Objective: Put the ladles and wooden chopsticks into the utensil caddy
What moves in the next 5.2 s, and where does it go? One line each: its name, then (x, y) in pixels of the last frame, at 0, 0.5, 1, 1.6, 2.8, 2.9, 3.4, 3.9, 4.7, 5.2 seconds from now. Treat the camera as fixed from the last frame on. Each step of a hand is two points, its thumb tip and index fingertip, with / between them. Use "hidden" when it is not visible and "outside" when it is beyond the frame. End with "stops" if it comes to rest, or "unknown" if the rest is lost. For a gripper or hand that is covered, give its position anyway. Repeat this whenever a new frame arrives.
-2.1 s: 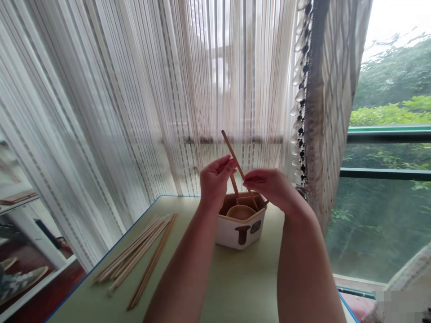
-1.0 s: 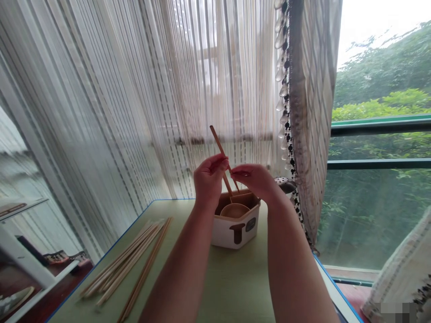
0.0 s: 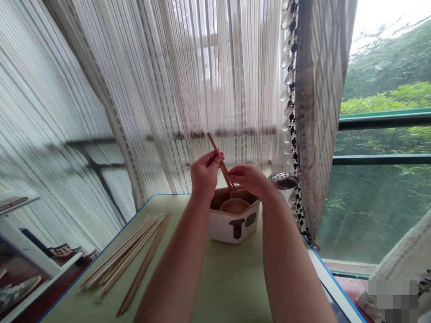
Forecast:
brown wooden chopstick: (223, 166) (221, 169) (223, 171) (228, 175) (227, 178) stops
left hand: (222, 155)/(220, 150) (217, 155)/(214, 150) (222, 159)/(220, 157) (221, 159)/(222, 158) (222, 171)/(221, 170) (222, 174)/(221, 173) (224, 166)/(222, 166) (227, 169)/(225, 167) (227, 168)/(228, 166) (228, 172)/(227, 172)

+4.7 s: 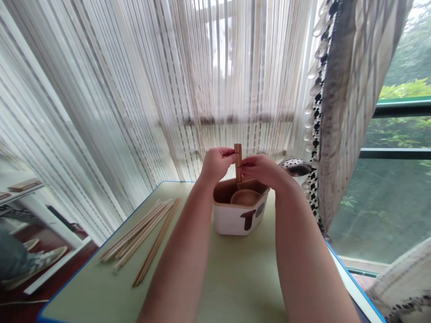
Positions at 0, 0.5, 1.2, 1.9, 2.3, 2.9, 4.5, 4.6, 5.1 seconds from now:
white and brown utensil caddy: (240, 210) (240, 210) (240, 210) (242, 211) (237, 207) (231, 212) stops
brown wooden chopstick: hidden hidden hidden hidden hidden hidden (173, 249) (177, 230) (179, 221)
left hand: (240, 156)/(240, 154) (241, 160)/(239, 159) (234, 177)/(225, 169) (218, 182)/(223, 182) (214, 178)/(217, 178) (205, 159)/(204, 160) (151, 197)/(167, 199) (151, 197)/(167, 199) (164, 204)/(168, 205)
right hand: (239, 169)/(238, 170) (238, 171)/(237, 172) (245, 174)/(243, 169) (255, 180)/(251, 178) (251, 177)/(247, 177) (228, 180)/(224, 178) (177, 233)/(174, 233) (179, 229)/(175, 228) (182, 218)/(176, 212)

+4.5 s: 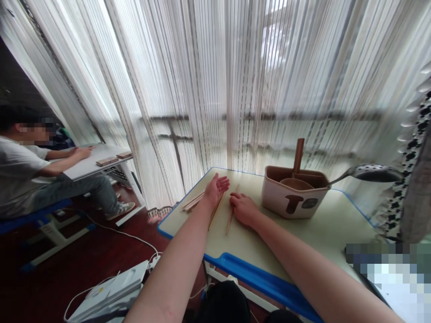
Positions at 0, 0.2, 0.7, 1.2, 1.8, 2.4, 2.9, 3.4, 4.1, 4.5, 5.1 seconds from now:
brown wooden chopstick: (230, 215) (234, 202) (236, 196) (234, 185) (249, 175) (239, 181) (239, 193) (237, 199) (240, 199) (246, 199) (287, 153)
left hand: (217, 173)/(227, 177) (216, 173)/(227, 178) (227, 180)/(227, 182) (233, 184)/(232, 177) (239, 187)/(240, 185) (216, 175)/(215, 177) (211, 173)/(210, 173) (219, 174)/(217, 172) (220, 176)/(220, 175) (225, 175)/(225, 174) (296, 128)/(291, 128)
right hand: (235, 204)/(230, 204) (236, 202)/(232, 201) (239, 194)/(233, 188) (237, 186)/(232, 181) (253, 164)/(249, 159) (238, 183)/(232, 182) (249, 198)/(242, 196) (241, 206)/(239, 206) (241, 204)/(241, 204) (253, 203)/(252, 206) (288, 166)/(287, 172)

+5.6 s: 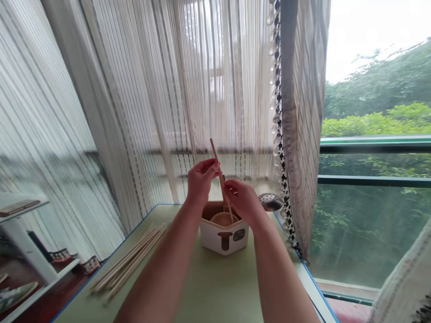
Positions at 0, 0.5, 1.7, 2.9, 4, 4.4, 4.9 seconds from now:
brown wooden chopstick: (222, 180) (209, 172) (225, 180) (225, 184) (224, 192) stops
left hand: (218, 164)/(216, 160) (207, 168)/(203, 165) (224, 175)/(224, 170) (224, 175)/(224, 172) (218, 180)/(217, 183) (222, 181)/(221, 180) (224, 181)/(225, 178)
right hand: (226, 188)/(221, 188) (219, 190)/(218, 188) (231, 193)/(229, 197) (229, 193)/(227, 196) (229, 196)/(227, 197) (230, 195)/(227, 195) (229, 193)/(228, 193)

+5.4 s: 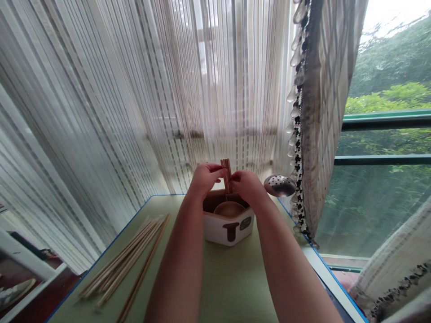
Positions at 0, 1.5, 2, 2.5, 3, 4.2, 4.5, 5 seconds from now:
brown wooden chopstick: hidden (138, 277) (138, 277) (156, 267) (174, 239) (162, 237) (161, 238) (159, 216)
left hand: (228, 170)/(228, 169) (141, 245)/(145, 234) (139, 243)/(144, 235) (136, 244)/(131, 229) (146, 243)/(148, 235) (130, 235)/(131, 235) (128, 237)/(128, 234) (134, 189)/(137, 181)
right hand: (232, 182)/(230, 181) (158, 264)/(148, 259) (157, 273)/(140, 263) (155, 278)/(148, 275) (172, 251)/(169, 249) (167, 246)/(171, 243) (165, 247)/(168, 243) (161, 226)/(161, 228)

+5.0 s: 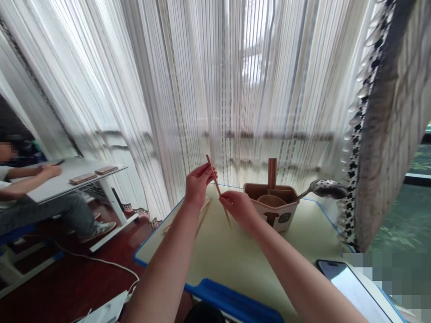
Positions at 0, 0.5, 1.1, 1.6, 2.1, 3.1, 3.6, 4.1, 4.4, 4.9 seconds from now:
brown wooden chopstick: (219, 191) (268, 166) (276, 161) (277, 160) (274, 162) (277, 167) (275, 171) (275, 174) (274, 174) (271, 175)
left hand: (212, 168)/(211, 164) (266, 151)/(264, 147) (280, 150)/(274, 145) (281, 155)/(278, 150) (278, 157)/(275, 154) (280, 160)/(280, 157) (276, 157)/(275, 153) (276, 160)/(279, 154) (275, 160)/(277, 154) (274, 160)/(271, 156)
right hand: (222, 198)/(220, 200) (271, 178)/(268, 180) (283, 175)/(277, 174) (281, 172)/(276, 171) (278, 173)/(275, 173) (281, 175)/(276, 174) (280, 178)/(276, 178) (280, 183)/(276, 183) stops

